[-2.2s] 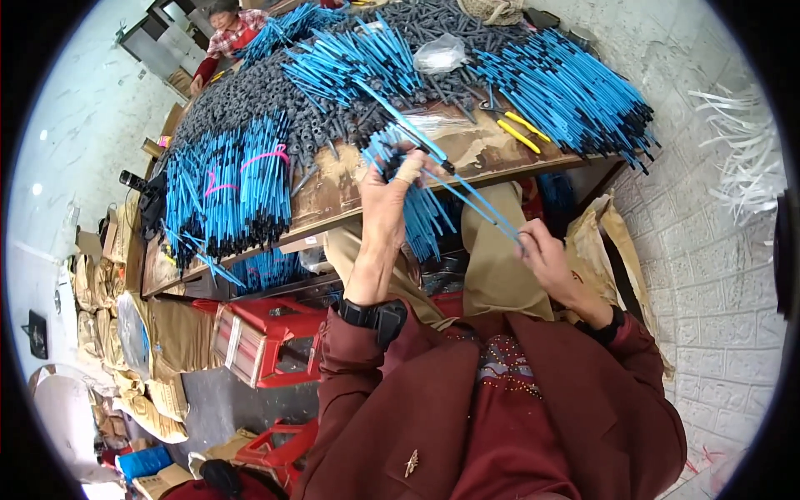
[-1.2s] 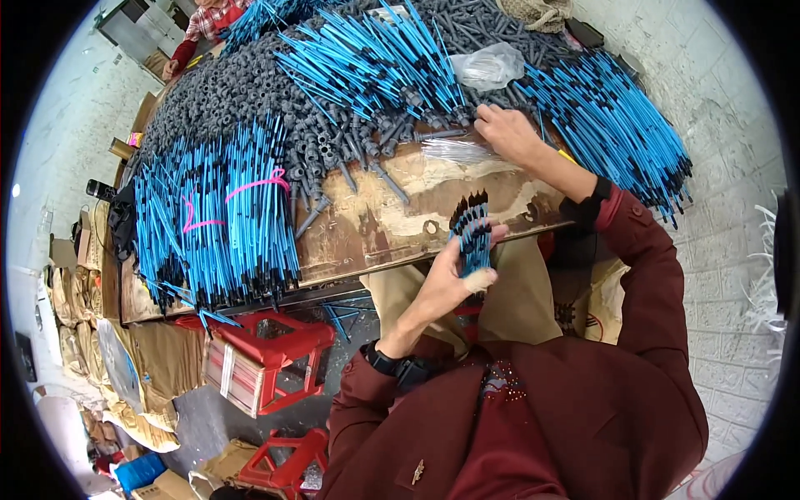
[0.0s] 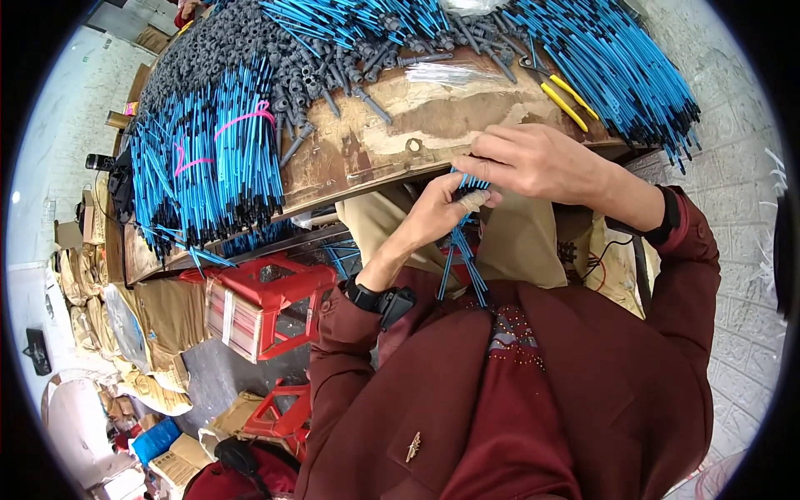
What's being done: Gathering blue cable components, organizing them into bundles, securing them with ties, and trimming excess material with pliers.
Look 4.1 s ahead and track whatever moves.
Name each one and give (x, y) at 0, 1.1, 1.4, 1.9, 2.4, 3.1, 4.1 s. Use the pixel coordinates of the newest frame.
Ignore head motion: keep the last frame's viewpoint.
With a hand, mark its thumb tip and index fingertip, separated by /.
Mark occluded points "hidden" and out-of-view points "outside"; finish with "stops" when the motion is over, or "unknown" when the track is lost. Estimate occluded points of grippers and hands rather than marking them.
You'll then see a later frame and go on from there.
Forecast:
bundle of blue ribs with black tips: (466, 225) (475, 267) stops
thin silver wire: hidden (490, 222) (487, 223) (485, 224) (487, 226) (482, 224) (471, 214)
left hand: (489, 195)/(495, 198) (488, 250)/(499, 236) (489, 250)/(500, 238) unknown
right hand: (504, 190)/(469, 162) (518, 238)/(496, 218) (517, 234)/(496, 216) (514, 239)/(492, 219) (516, 236)/(500, 220) (511, 227)/(496, 215) (507, 226)/(482, 207)

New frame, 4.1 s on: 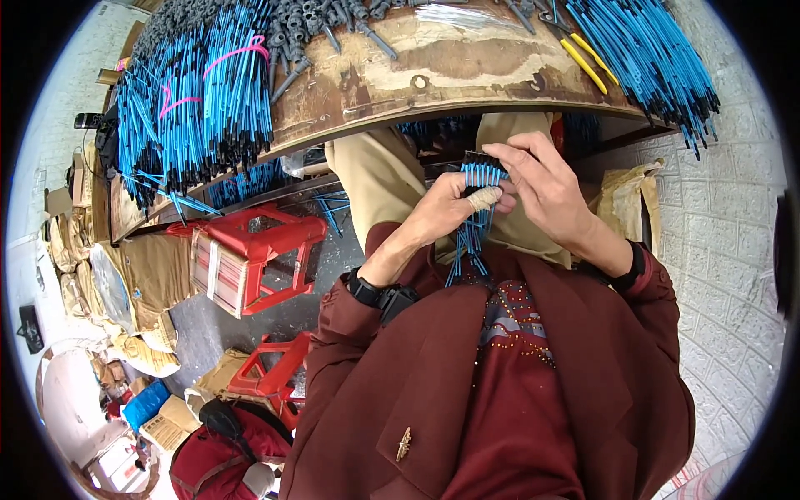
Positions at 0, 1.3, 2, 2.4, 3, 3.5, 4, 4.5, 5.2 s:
bundle of blue ribs with black tips: (476, 215) (465, 189) (459, 125) (462, 130) (455, 126) stops
thin silver wire: (480, 155) (473, 133) hidden hidden hidden hidden hidden hidden hidden
thin silver wire: hidden hidden (444, 2) (448, 4) outside (474, 40) stops
left hand: (496, 193)/(510, 190) (492, 172)/(503, 164) (485, 120)/(500, 113) (484, 109)/(493, 98) (475, 108)/(486, 99) (476, 101)/(490, 92) (475, 100)/(490, 91) (472, 98)/(487, 88) (471, 99)/(483, 90)
right hand: (519, 173)/(494, 148) (497, 91)/(482, 73) (469, 9)/(473, 11) (474, 8)/(466, 2) (478, 2)/outside (520, 73)/(481, 35) (522, 70)/(487, 34) (519, 67)/(486, 36) (519, 63)/(486, 35)

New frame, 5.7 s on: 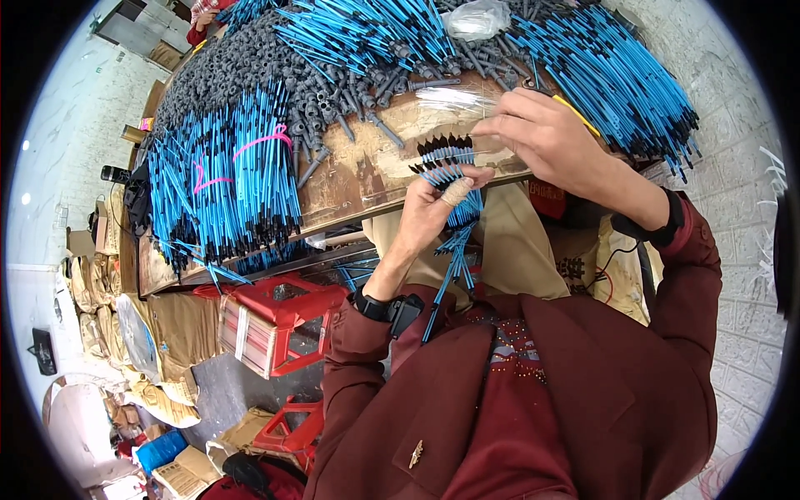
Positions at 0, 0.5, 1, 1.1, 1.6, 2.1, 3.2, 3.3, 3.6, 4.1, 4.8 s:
bundle of blue ribs with black tips: (459, 204) (460, 203) (461, 201) (461, 200) (464, 201) (465, 203) (473, 207) (475, 210) (469, 185) (484, 236) (462, 211)
right hand: (509, 141)/(484, 129) (505, 139)/(487, 123) (513, 140)/(483, 122) (514, 140)/(484, 122) (502, 143)/(467, 123) (504, 144)/(470, 124) (517, 143)/(499, 115) (513, 143)/(496, 117) (502, 81)/(458, 93) (515, 223)/(454, 234) (498, 172)/(485, 154)

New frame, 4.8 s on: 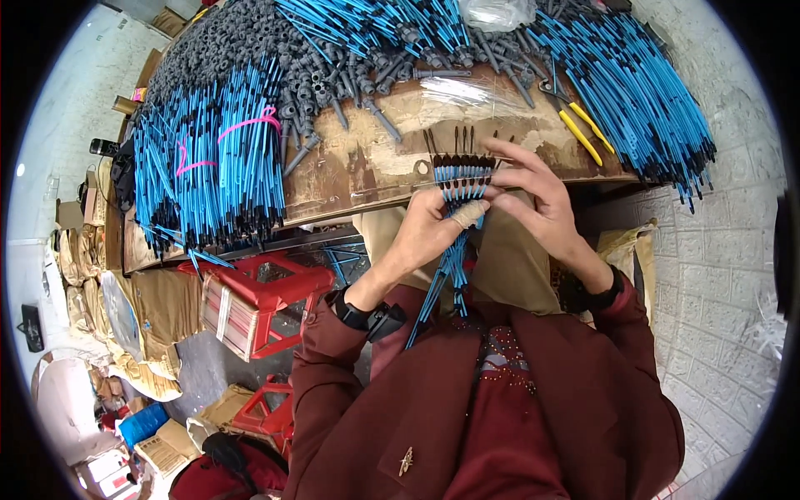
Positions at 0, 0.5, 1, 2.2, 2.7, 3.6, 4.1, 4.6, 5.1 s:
bundle of blue ribs with black tips: (461, 222) (464, 196) (459, 236) (454, 224) stops
thin silver wire: hidden hidden hidden hidden hidden (481, 106) (479, 122) (465, 129) (463, 130)
left hand: (485, 206)/(494, 192) (456, 197)/(442, 159) (471, 217)/(481, 175) (452, 213)/(475, 176) (439, 203)/(474, 174) (447, 203)/(475, 174) unknown
right hand: (506, 187)/(494, 164) (449, 149)/(435, 136) (459, 236)/(447, 224) (493, 137)/(486, 121) (474, 105)/(474, 91) (488, 115)/(487, 105) (493, 128)/(492, 120) (494, 145)/(476, 128) (484, 131)/(472, 122)

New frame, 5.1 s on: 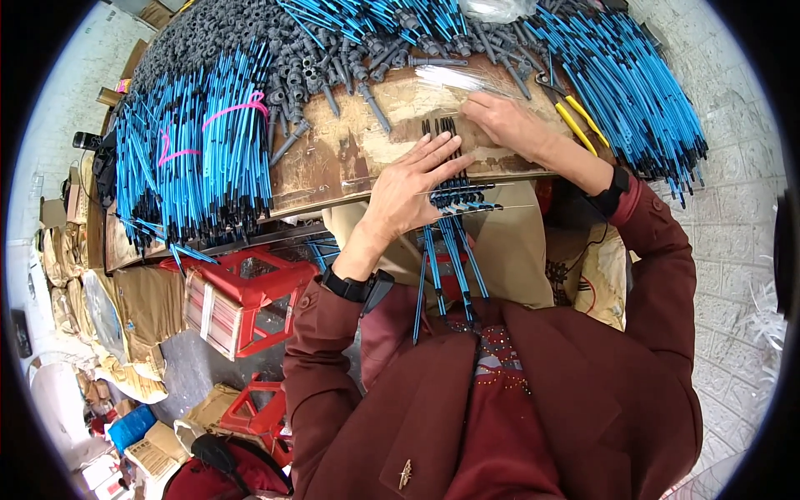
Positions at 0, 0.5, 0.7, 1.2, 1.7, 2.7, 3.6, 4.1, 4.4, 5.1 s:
bundle of blue ribs with black tips: (450, 212) (452, 210) (452, 207) (455, 202) (453, 204) (467, 215) (465, 218) stops
thin silver wire: (478, 186) (478, 188) (480, 185) hidden hidden hidden hidden (456, 141) stops
thin silver wire: (455, 119) (440, 118) (437, 119) (441, 118) hidden hidden hidden hidden hidden hidden
gray plastic hub: hidden hidden hidden hidden hidden hidden (357, 61) (394, 148) (391, 152) (405, 134)
left hand: (449, 200)/(474, 156) (457, 203)/(479, 155) (466, 204)/(484, 157) (470, 200)/(483, 156) (462, 192)/(466, 148) (467, 237)/(467, 212) (361, 75)/(361, 62) (407, 148)/(403, 120) (410, 149)/(412, 138) (393, 137)/(401, 112)
right hand: (477, 120)/(465, 111) (464, 125)/(452, 113) (461, 130)/(449, 114) (471, 120)/(458, 108) (439, 197)/(428, 160) (456, 204)/(440, 186) (449, 201)/(433, 185) (440, 202)/(426, 184) stops

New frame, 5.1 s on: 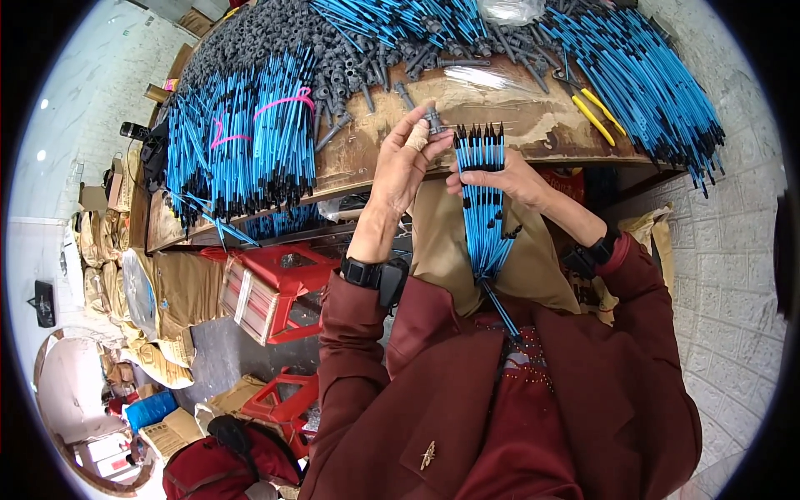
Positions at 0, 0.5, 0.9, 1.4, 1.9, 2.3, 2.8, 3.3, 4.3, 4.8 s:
bundle of blue ribs with black tips: (484, 200) (483, 200) (479, 197) (477, 194) (476, 196) (469, 199) (471, 203) (475, 197) (480, 208) (479, 223)
gray plastic hub: (434, 122) (445, 126) (444, 124) (441, 122) (437, 122) (430, 123) (435, 127) (441, 121) (441, 132) (453, 151)
left hand: (423, 124)/(430, 104) (432, 129)/(439, 115) (435, 135)/(438, 115) (448, 134)/(433, 114) (444, 132)/(430, 111) (434, 138)/(423, 116) (432, 143)/(431, 123) (441, 136)/(438, 118) (432, 142)/(448, 124) (445, 166)/(439, 147)
right hand: (466, 176)/(456, 168) (466, 172)/(454, 168) (464, 171)/(453, 166) (460, 170)/(451, 170) (464, 169)/(463, 155) (459, 169)/(461, 155) (465, 172)/(460, 168) (468, 165)/(463, 165) (467, 185)/(456, 190) (474, 203)/(463, 202)

